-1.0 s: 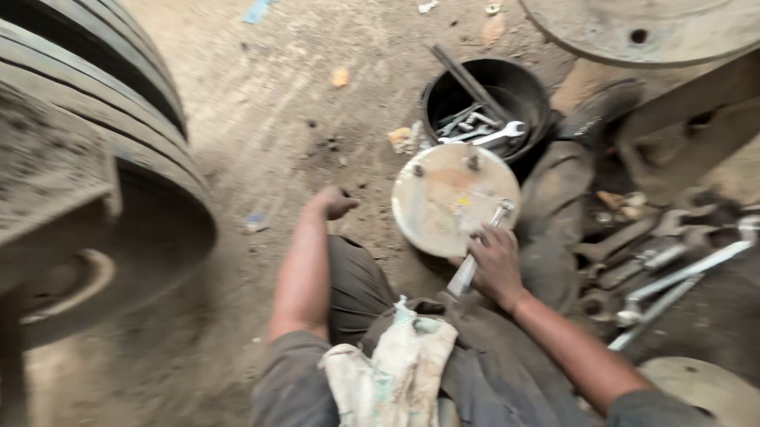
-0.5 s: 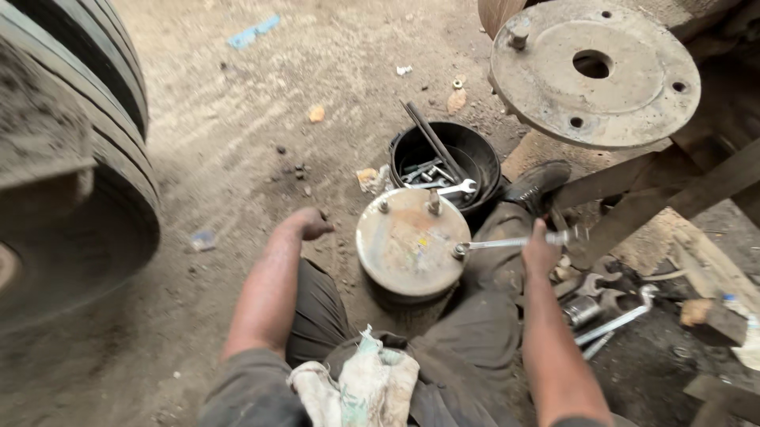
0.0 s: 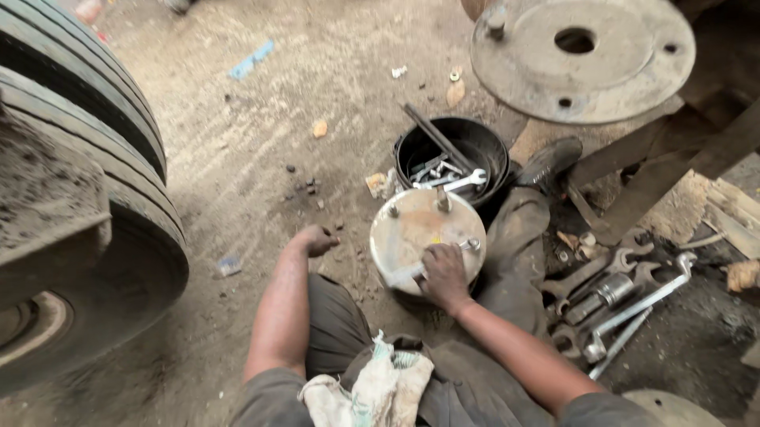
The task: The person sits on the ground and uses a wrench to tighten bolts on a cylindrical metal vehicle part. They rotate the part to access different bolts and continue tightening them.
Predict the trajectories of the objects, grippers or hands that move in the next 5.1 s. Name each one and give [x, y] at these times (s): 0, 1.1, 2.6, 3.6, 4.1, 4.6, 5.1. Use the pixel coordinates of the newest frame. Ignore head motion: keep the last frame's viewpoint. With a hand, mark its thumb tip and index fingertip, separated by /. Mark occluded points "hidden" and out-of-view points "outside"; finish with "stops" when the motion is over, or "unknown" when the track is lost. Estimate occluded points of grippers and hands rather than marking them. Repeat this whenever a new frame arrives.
silver double-ended ring wrench: [427, 264] [434, 267] [554, 294] stops
left hand: [340, 241]/[331, 240] [340, 233]/[333, 235] [483, 250]/[468, 239] [482, 247]/[480, 233] [481, 246]/[479, 238] [481, 249]/[482, 238] [477, 247]/[472, 235]
right hand: [414, 273]/[423, 258] [434, 261]/[440, 254] [547, 278]/[538, 282] stops

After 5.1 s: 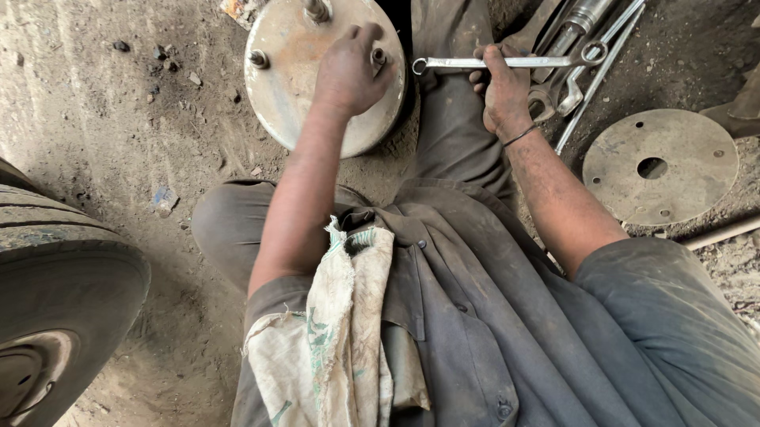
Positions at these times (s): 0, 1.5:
left hand: [387, 59]/[373, 43] [375, 40]/[361, 56]

